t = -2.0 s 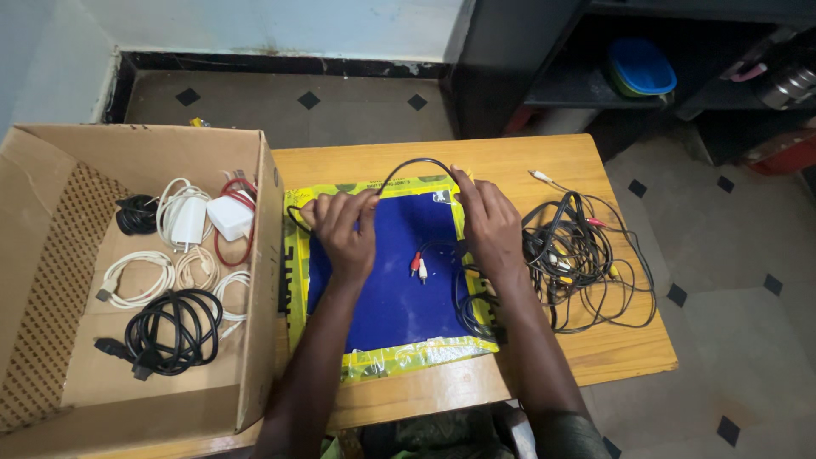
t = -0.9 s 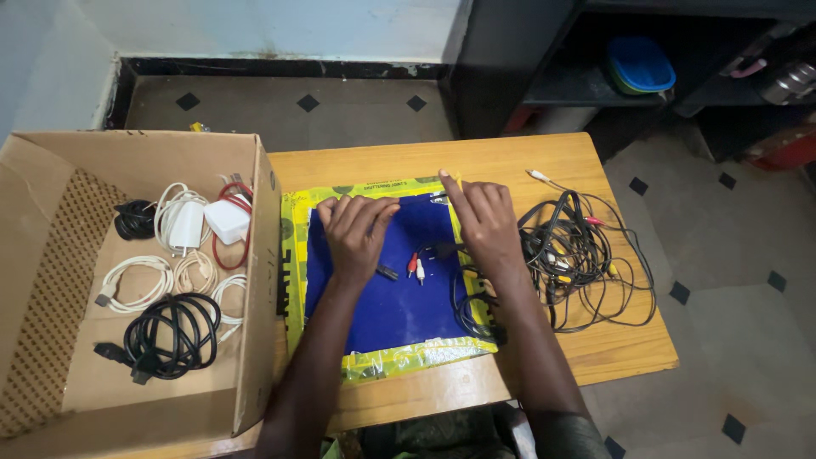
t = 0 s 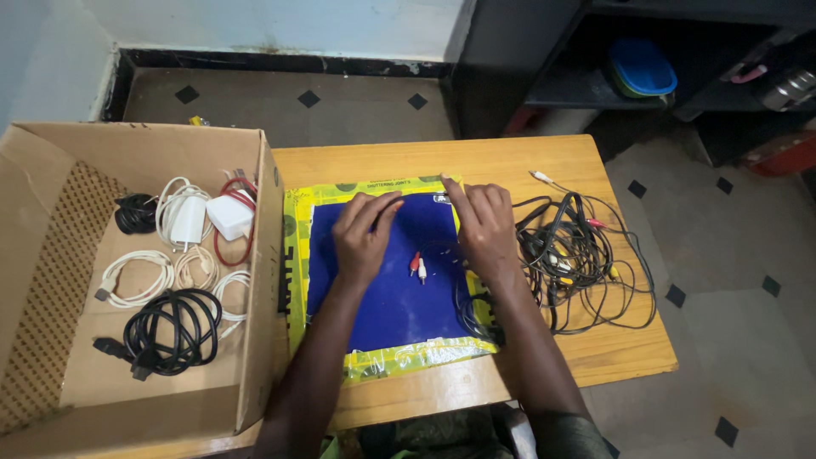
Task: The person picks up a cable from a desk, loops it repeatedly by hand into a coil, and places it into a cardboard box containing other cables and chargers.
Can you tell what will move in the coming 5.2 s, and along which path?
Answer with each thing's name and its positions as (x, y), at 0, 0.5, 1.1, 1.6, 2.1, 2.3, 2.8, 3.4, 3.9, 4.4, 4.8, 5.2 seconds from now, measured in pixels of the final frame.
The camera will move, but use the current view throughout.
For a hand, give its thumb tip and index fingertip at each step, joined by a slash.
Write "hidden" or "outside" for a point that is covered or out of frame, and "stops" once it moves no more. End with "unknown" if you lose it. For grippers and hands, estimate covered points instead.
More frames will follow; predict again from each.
black two-pin power cable: (426, 194) (428, 194) (429, 194) (420, 204) (422, 192) (420, 200) (423, 195) (415, 198) (387, 184) (419, 190) (398, 164) (398, 158)
left hand: (401, 205)/(396, 191) (409, 211)/(407, 193) (405, 206)/(398, 195) (411, 209)/(402, 198) (394, 198)/(382, 187) (414, 214)/(403, 200) (410, 210)/(403, 200) (396, 202)/(385, 188) (347, 192)/(334, 180) (389, 200)/(379, 198) (323, 186)/(323, 186) (321, 187)/(321, 184)
right hand: (463, 209)/(448, 175) (467, 200)/(449, 170) (468, 201)/(451, 170) (449, 217)/(425, 182) (459, 210)/(439, 174) (443, 220)/(430, 195) (450, 215)/(439, 192) (447, 211)/(439, 196) (459, 210)/(450, 193) (471, 198)/(464, 185) (478, 184)/(479, 178) (481, 181)/(482, 176)

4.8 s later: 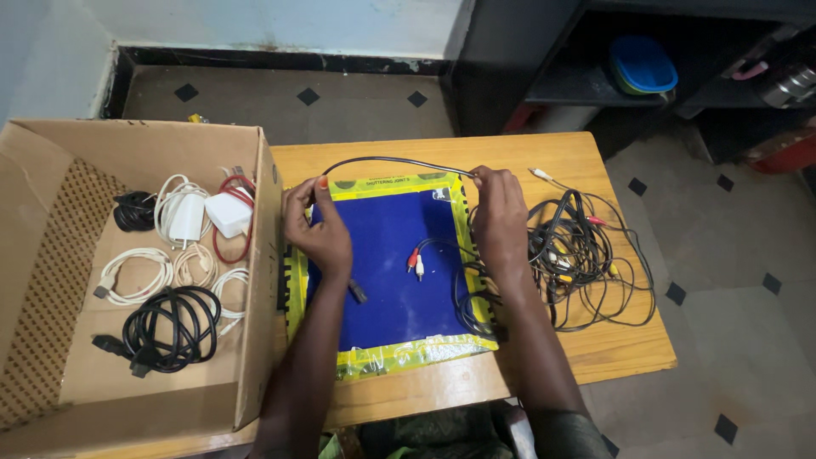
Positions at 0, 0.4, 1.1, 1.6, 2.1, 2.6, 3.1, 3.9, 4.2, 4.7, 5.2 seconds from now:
black two-pin power cable: (398, 159) (397, 154) (391, 161) (375, 157) (382, 167) (410, 148) (463, 180) (425, 215) (404, 243) (453, 203) (472, 213)
left hand: (322, 182)/(322, 181) (319, 182)/(319, 180) (374, 196)/(334, 160) (335, 188)/(338, 167) (348, 190)/(338, 166) (352, 186)/(348, 172) (420, 216)/(413, 206) (417, 219)/(391, 225) (409, 211)/(386, 224) (431, 228)/(437, 211) (444, 246)/(435, 242)
right hand: (478, 180)/(478, 174) (481, 178)/(482, 173) (446, 205)/(438, 187) (431, 209)/(429, 193) (413, 218)/(405, 204) (470, 185)/(467, 206) (554, 169)/(518, 134) (416, 219)/(416, 222) (396, 257)/(402, 285) (501, 193)/(493, 225) (477, 182)/(466, 193)

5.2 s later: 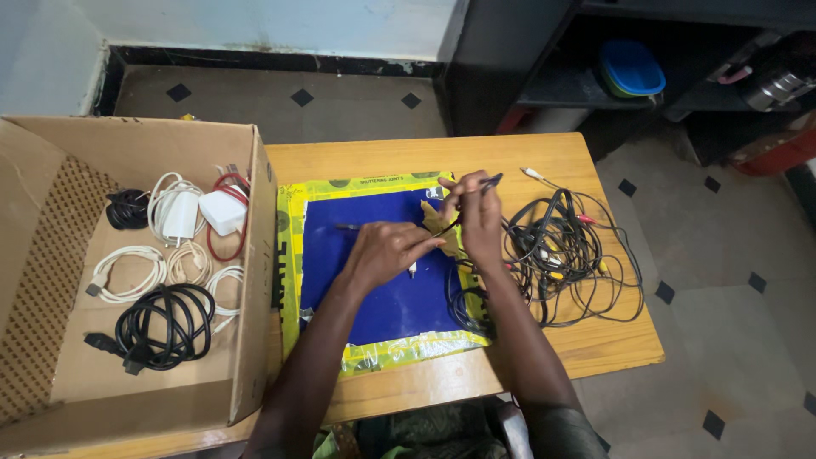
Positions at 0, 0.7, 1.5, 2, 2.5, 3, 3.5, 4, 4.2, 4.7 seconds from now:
black two-pin power cable: (464, 210) (409, 226) (437, 202) (424, 206) (413, 201) (409, 197) (410, 195) (407, 197) (409, 198) (403, 206)
left hand: (437, 243)/(428, 239) (407, 213)/(384, 229) (423, 224)/(428, 240) (407, 216)/(426, 229) (405, 205)/(417, 209) (399, 199)/(406, 192) (395, 198)/(404, 191) (389, 202)/(400, 198) (404, 204)/(401, 197) (394, 195)/(395, 190)
right hand: (470, 179)/(458, 191) (403, 235)/(408, 265) (479, 180)/(478, 207) (457, 187)/(455, 218) (427, 192)/(418, 205) (422, 198)/(415, 200) (424, 198)/(424, 195) (419, 198)/(409, 195) (424, 196)/(422, 190) (417, 202)/(416, 195)

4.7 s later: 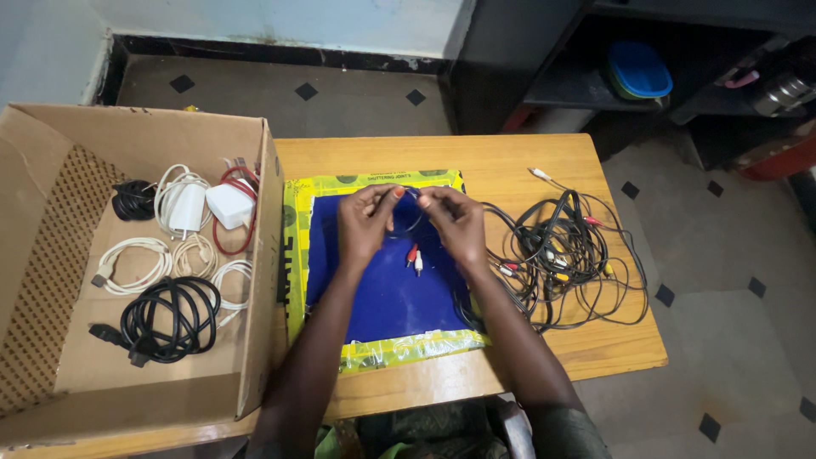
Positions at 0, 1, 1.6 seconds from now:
left hand: (401, 194)/(402, 189) (388, 187)/(384, 192) (404, 195)/(399, 194)
right hand: (423, 201)/(423, 195) (403, 226)/(414, 192) (408, 215)/(421, 196)

